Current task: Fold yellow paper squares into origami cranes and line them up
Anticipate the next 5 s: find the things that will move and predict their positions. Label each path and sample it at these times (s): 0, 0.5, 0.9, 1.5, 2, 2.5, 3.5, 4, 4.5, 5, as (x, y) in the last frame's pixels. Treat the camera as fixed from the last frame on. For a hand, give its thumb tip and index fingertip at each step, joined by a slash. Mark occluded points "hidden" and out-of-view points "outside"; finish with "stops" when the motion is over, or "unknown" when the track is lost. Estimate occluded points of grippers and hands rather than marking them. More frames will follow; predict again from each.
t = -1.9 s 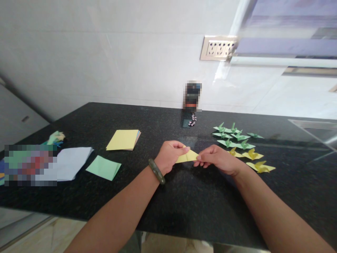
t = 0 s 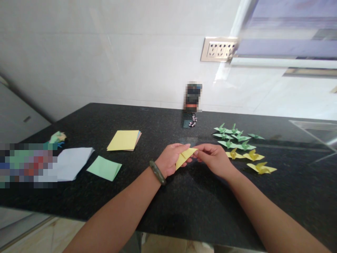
folded yellow origami paper: (185, 157) (185, 156) (185, 156) (184, 158) (184, 157) (184, 157) (189, 150) (188, 154) (188, 156) (194, 150)
right hand: (194, 152)/(190, 152) (195, 150)/(191, 153) (195, 149)/(193, 152) (195, 150)/(192, 152) (195, 148)/(193, 152) (195, 148)/(194, 152) (191, 152)/(195, 151) (190, 153)/(192, 155) (192, 149)/(192, 154) (196, 145)/(198, 152)

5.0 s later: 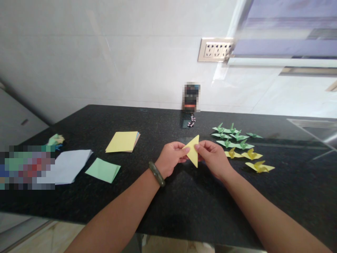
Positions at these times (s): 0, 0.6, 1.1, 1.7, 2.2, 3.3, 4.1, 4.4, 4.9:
folded yellow origami paper: (193, 150) (192, 149) (193, 151) (193, 152) (195, 154) (204, 155) (200, 159) (194, 158) (198, 158)
left hand: (192, 148)/(188, 150) (193, 147)/(194, 150) (190, 147)/(196, 147) (190, 145)/(195, 150) (191, 150)/(196, 145) (198, 156)/(204, 156) (193, 152)/(200, 153) (190, 148)/(195, 147) (194, 149)/(196, 154)
right hand: (194, 146)/(196, 152) (197, 145)/(193, 149) (195, 147)/(191, 148) (194, 146)/(191, 149) (195, 157)/(193, 153) (197, 154)/(199, 152) (196, 155)/(191, 152) (197, 156)/(186, 153) (199, 152)/(194, 151)

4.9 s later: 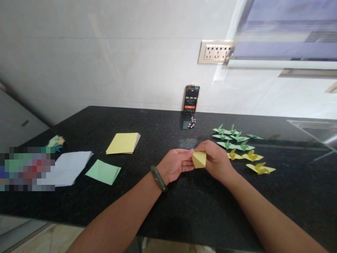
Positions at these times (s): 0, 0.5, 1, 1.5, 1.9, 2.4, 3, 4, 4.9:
folded yellow origami paper: (199, 160) (194, 146) (194, 144) (196, 146) (197, 150) (197, 151) (196, 157) (192, 144) (197, 159)
left hand: (195, 151)/(197, 155) (187, 142)/(189, 145) (193, 147)/(191, 151) (199, 154)/(197, 158) (200, 157)/(196, 161) (199, 156)/(195, 161) (194, 149)/(191, 160) (194, 150)/(191, 152) (201, 159)/(196, 163)
right hand: (200, 154)/(194, 153) (197, 148)/(198, 152) (206, 141)/(200, 148) (197, 148)/(198, 153) (198, 147)/(200, 153) (201, 143)/(199, 151) (196, 148)/(196, 157) (191, 153)/(195, 154) (197, 147)/(197, 157)

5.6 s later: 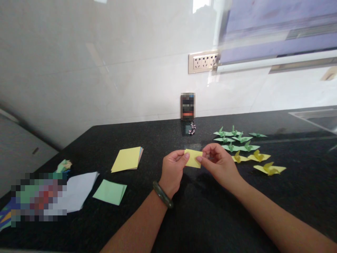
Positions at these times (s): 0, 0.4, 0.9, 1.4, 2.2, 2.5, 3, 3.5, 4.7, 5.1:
folded yellow origami paper: (193, 158) (192, 155) (193, 156) (194, 158) (193, 164) (194, 162) (195, 159) (197, 162) (196, 162) (199, 167)
left hand: (190, 153)/(192, 153) (189, 152)/(190, 151) (191, 153)/(190, 151) (191, 154)/(193, 153) (194, 156)/(197, 155) (193, 154)/(197, 155) (195, 156)/(198, 157) (197, 158)/(199, 156) (195, 157)/(197, 156) (198, 160)/(201, 162)
right hand: (198, 157)/(202, 153) (198, 155)/(201, 155) (199, 155)/(202, 154) (199, 157)/(196, 155) (197, 162)/(194, 156) (195, 163)/(194, 159) (199, 158)/(196, 157) (199, 159)/(197, 159) (201, 158)/(198, 161) (202, 158)/(200, 163)

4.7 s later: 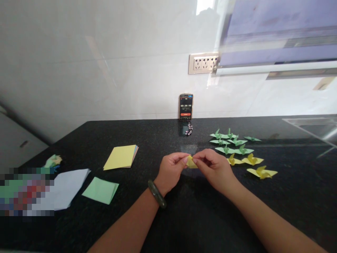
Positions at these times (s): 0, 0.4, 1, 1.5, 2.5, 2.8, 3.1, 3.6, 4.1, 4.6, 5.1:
folded yellow origami paper: (191, 162) (193, 168) (194, 170) (192, 165) (191, 167) stops
left hand: (190, 158)/(192, 157) (193, 160)/(196, 163) (193, 162)/(194, 164) (194, 163)/(193, 160) (193, 162)/(193, 162) (194, 163)/(195, 165) (194, 162)/(195, 164) (191, 160)/(191, 161) (192, 160)/(193, 161) (193, 161)/(192, 163) (193, 161)/(191, 164)

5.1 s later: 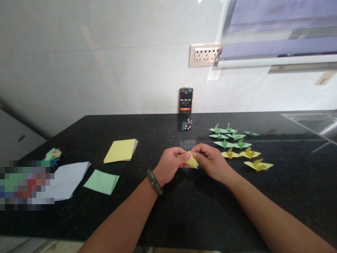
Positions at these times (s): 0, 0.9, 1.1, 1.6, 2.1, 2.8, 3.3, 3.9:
folded yellow origami paper: (192, 161) (190, 160) (190, 159) (191, 156) (185, 153) (187, 152) (188, 156) (189, 155)
left hand: (192, 154)/(190, 157) (193, 154)/(190, 158) (191, 153)/(190, 158) (190, 151)/(189, 155) (190, 150)/(189, 152) (185, 147)/(187, 147) (186, 148)/(190, 151) (189, 150)/(190, 150)
right hand: (192, 153)/(191, 156) (192, 153)/(190, 156) (193, 150)/(190, 155) (187, 159)/(192, 164) (193, 151)/(192, 156) (191, 152)/(192, 154) (194, 154)/(185, 150) (193, 156)/(184, 153)

